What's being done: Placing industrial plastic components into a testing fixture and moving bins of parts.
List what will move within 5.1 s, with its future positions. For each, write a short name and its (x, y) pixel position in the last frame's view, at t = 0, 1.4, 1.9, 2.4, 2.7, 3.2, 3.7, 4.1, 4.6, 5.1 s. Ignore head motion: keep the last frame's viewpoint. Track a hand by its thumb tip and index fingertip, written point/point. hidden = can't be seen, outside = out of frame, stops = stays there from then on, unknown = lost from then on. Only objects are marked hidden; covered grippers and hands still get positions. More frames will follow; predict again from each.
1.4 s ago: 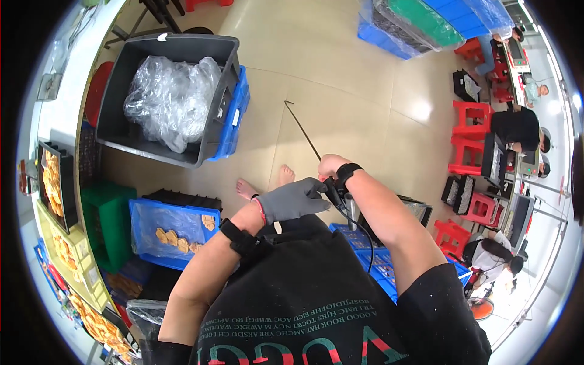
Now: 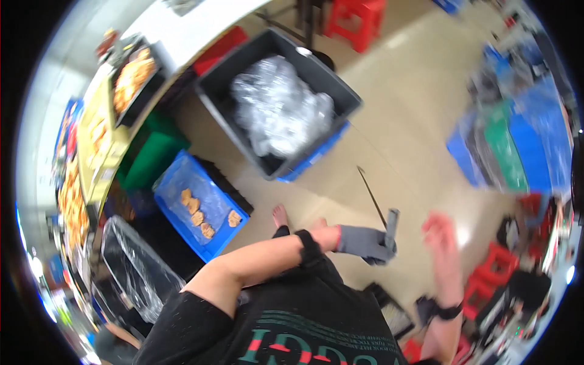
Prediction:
long thin metal hook rod: (375, 203) (402, 154) (414, 171) (419, 174) (422, 175) (421, 174) (389, 161) (370, 153) (412, 171) (411, 175)
yellow plastic toy truck part: hidden hidden (137, 89) (130, 91) (131, 90) (129, 93) (129, 92) (129, 92) (131, 88) (130, 100)
left hand: (394, 257)/(391, 261) (151, 85)/(134, 81) (140, 84)/(138, 86) (119, 93)/(129, 87) (120, 94)/(129, 87) (116, 103)/(126, 90) (114, 103)/(126, 88) (114, 102)/(125, 87) (122, 90)/(129, 84) (124, 99)/(130, 90)
right hand: (429, 232)/(430, 217) (423, 135)/(436, 122) (433, 180)/(443, 166) (448, 185)/(455, 171) (446, 189)/(452, 180) (443, 187)/(449, 179) (428, 149)/(425, 160) (405, 158)/(411, 148) (441, 170)/(436, 181) (439, 178)/(444, 180)

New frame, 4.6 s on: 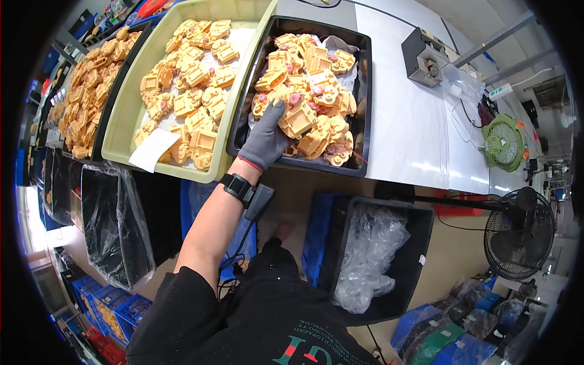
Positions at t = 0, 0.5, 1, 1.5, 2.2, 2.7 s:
yellow plastic toy truck part: (295, 114) (274, 119) (265, 114) (269, 114) (272, 113) (272, 124)
left hand: (282, 102)/(294, 92) (267, 103)/(287, 104) (263, 107)/(293, 107) (269, 107)/(297, 107) (271, 109)/(290, 110) (263, 103)/(286, 107)

